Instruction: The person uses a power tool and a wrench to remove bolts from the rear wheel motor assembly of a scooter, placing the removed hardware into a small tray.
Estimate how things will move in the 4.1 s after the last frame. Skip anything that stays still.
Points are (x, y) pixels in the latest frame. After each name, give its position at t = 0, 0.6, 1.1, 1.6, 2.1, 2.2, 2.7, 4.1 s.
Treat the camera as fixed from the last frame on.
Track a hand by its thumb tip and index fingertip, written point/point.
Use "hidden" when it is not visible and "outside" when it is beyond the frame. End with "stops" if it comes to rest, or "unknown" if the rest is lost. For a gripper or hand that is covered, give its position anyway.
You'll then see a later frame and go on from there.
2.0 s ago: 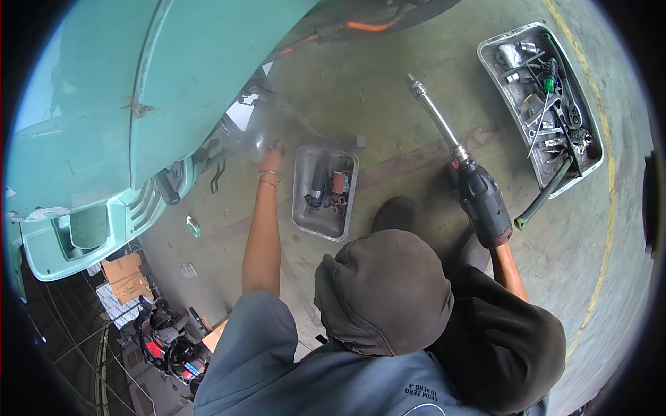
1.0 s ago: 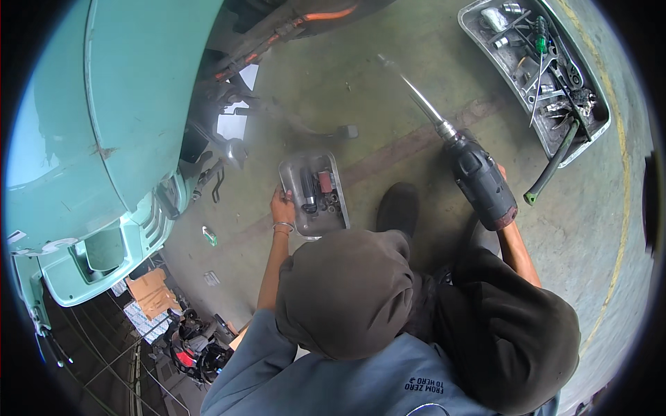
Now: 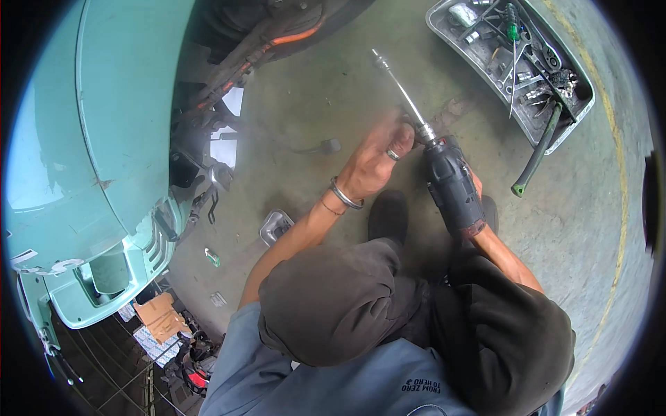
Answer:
black and red cordless impact wrench: (454, 187) (447, 202) (445, 208) (417, 203) (425, 187) (425, 180) (389, 147) (399, 141)
long chrome socket extension bar: (403, 94) (444, 91) (476, 50) (489, 54) stops
short chrome socket: hidden hidden hidden hidden hidden hidden (516, 36) (364, 36)
left hand: (411, 128)/(418, 117) (463, 132)/(464, 142) (458, 163)/(462, 173) (422, 187)/(415, 157) (453, 208)/(445, 176) (450, 202)/(442, 173) (424, 157)/(413, 135) (414, 143)/(403, 117)
right hand: (435, 187)/(441, 168) (477, 132)/(467, 122) (480, 33)/(464, 45) (503, 74)/(503, 65) (516, 91)/(514, 79) (516, 95)/(515, 79) (526, 34)/(512, 30) (350, 44)/(362, 34)

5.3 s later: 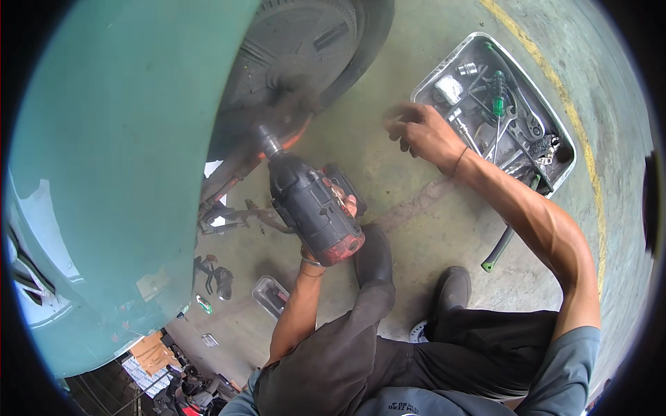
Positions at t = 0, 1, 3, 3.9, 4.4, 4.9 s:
silver combination wrench: hidden hidden (440, 47) (279, 50) (288, 46) (462, 125)
left hand: (316, 200)/(329, 182) (294, 211)/(304, 184) (300, 215)/(306, 189) (313, 216)/(304, 205) (309, 212)/(300, 190) (324, 205)/(312, 192)
right hand: (389, 125)/(388, 124) (434, 133)/(430, 133) (490, 6)/(477, 11) outside/(306, 12) outside (431, 97)/(431, 101)

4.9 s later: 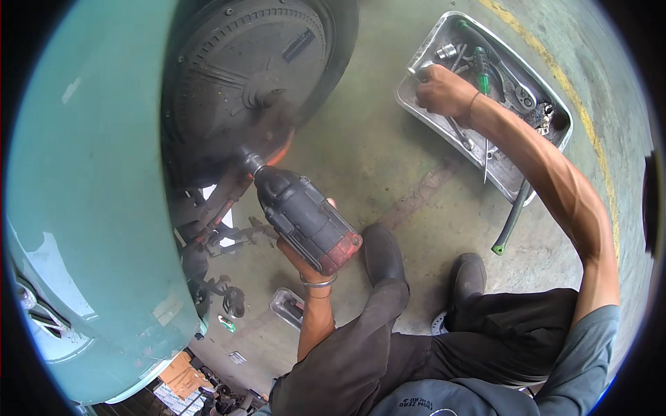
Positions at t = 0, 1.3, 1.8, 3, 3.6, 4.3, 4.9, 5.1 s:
black and red cordless impact wrench: (306, 219) (297, 234) (297, 236) (295, 235) (291, 237) (293, 242) (294, 240) (297, 236)
short chrome socket: (252, 162) (244, 175) (242, 177) (241, 178) (240, 179) (240, 183) (242, 181) (245, 179)
silver combination wrench: (442, 109) (257, 102) (236, 109) (241, 108) (237, 109) stops
left hand: (316, 215)/(303, 204) (308, 227)/(295, 209) (307, 229)/(297, 210) (317, 228)/(306, 208) (306, 229)/(283, 209) (280, 233)/(292, 207) (316, 226)/(296, 211) (289, 232)/(296, 209)
right hand: (405, 87)/(407, 91) (266, 106)/(250, 102) (247, 105)/(236, 102) (251, 116)/(241, 109) (250, 112)/(251, 101) (251, 114)/(250, 105) (251, 114)/(244, 105) (252, 116)/(244, 106)

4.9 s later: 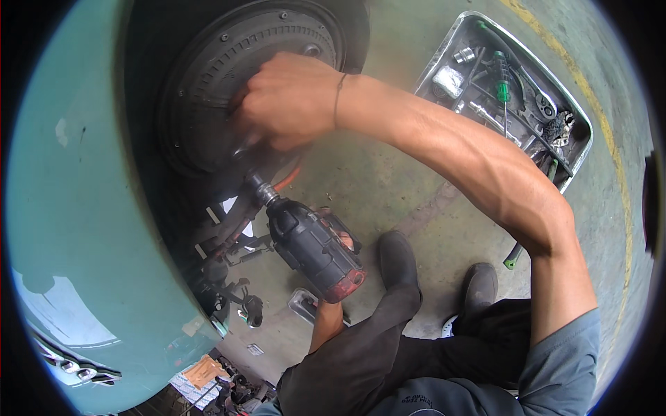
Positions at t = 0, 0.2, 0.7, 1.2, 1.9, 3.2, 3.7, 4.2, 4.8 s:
black and red cordless impact wrench: (314, 250) (317, 248) (317, 251) (321, 248) (317, 248) (293, 239) (296, 241) (297, 236) (291, 238)
short chrome socket: (263, 191) (265, 192) (268, 192) (272, 190) (265, 189) (254, 179) (257, 185) stops
silver combination wrench: (250, 140) (251, 141) (252, 140) (252, 139) (253, 138) (293, 111) (293, 111) (279, 86) (235, 111)
left hand: (336, 236)/(317, 220) (309, 245)/(316, 221) (302, 244)/(309, 220) (320, 237)/(317, 216) (327, 232)/(313, 211) (340, 251)/(313, 231) (342, 295)/(296, 261) (324, 67)/(312, 50) (276, 11)/(267, 37)

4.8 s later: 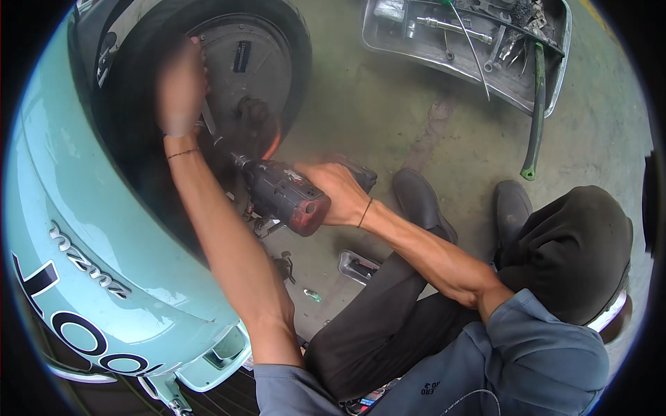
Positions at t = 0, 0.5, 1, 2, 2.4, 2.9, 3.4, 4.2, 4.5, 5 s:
black and red cordless impact wrench: (285, 196) (297, 190) (302, 183) (303, 179) (305, 186) (307, 187) (340, 176) (331, 173) (336, 173) (344, 182)
short chrome socket: (239, 161) (244, 156) (243, 153) (244, 153) (247, 156) (248, 159) (277, 152) (267, 153) (271, 149) (278, 151)
silver combination wrench: (206, 114) (185, 143) (184, 146) (185, 149) (197, 141) (183, 146) (227, 182) (307, 241) stops
left hand: (194, 39)/(201, 57) (130, 120)/(142, 116) (129, 127)/(141, 128) (136, 143)/(140, 135) (146, 130)/(152, 127) (131, 129)/(146, 140) (162, 139)/(195, 146) (323, 183)/(325, 174) (239, 176)/(258, 151) (241, 159)/(256, 136)
right hand: (301, 207)/(294, 172) (301, 209)/(297, 178) (301, 202)/(295, 177) (303, 200)/(305, 197) (304, 207)/(298, 184) (310, 210)/(308, 194) (347, 194)/(344, 177) (333, 197)/(319, 169) (326, 197)/(316, 177) (328, 199)/(321, 186)

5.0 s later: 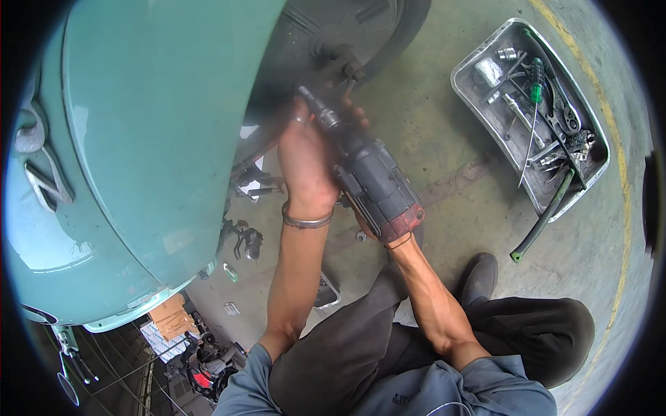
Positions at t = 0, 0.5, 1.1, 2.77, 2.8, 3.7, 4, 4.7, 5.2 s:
black and red cordless impact wrench: (376, 187) (385, 198) (482, 169) (484, 189) (483, 189) (483, 186) (485, 186) (474, 188) (487, 186)
short chrome socket: (327, 118) (334, 133) (443, 107) (445, 139) (445, 137) (441, 132) (441, 132) (435, 137) (455, 139)
steel bolt: (307, 95) (317, 102) (365, 169) hidden hidden hidden (301, 205) (323, 216) hidden
left hand: (298, 100)/(331, 88) (314, 114)/(338, 114) (368, 171)/(368, 177) (324, 196)/(310, 199) (342, 184)/(326, 183) (305, 202)/(300, 200) (303, 210)/(297, 208) (329, 206)/(318, 204) (377, 89)/(391, 91)
right hand: (348, 194)/(350, 178) (364, 204)/(368, 179) (460, 177)/(468, 161) (462, 187)/(465, 168) (463, 188)/(466, 168) (460, 185)/(465, 162) (462, 187)/(467, 164) (465, 195)/(466, 165) (465, 190)/(468, 161)

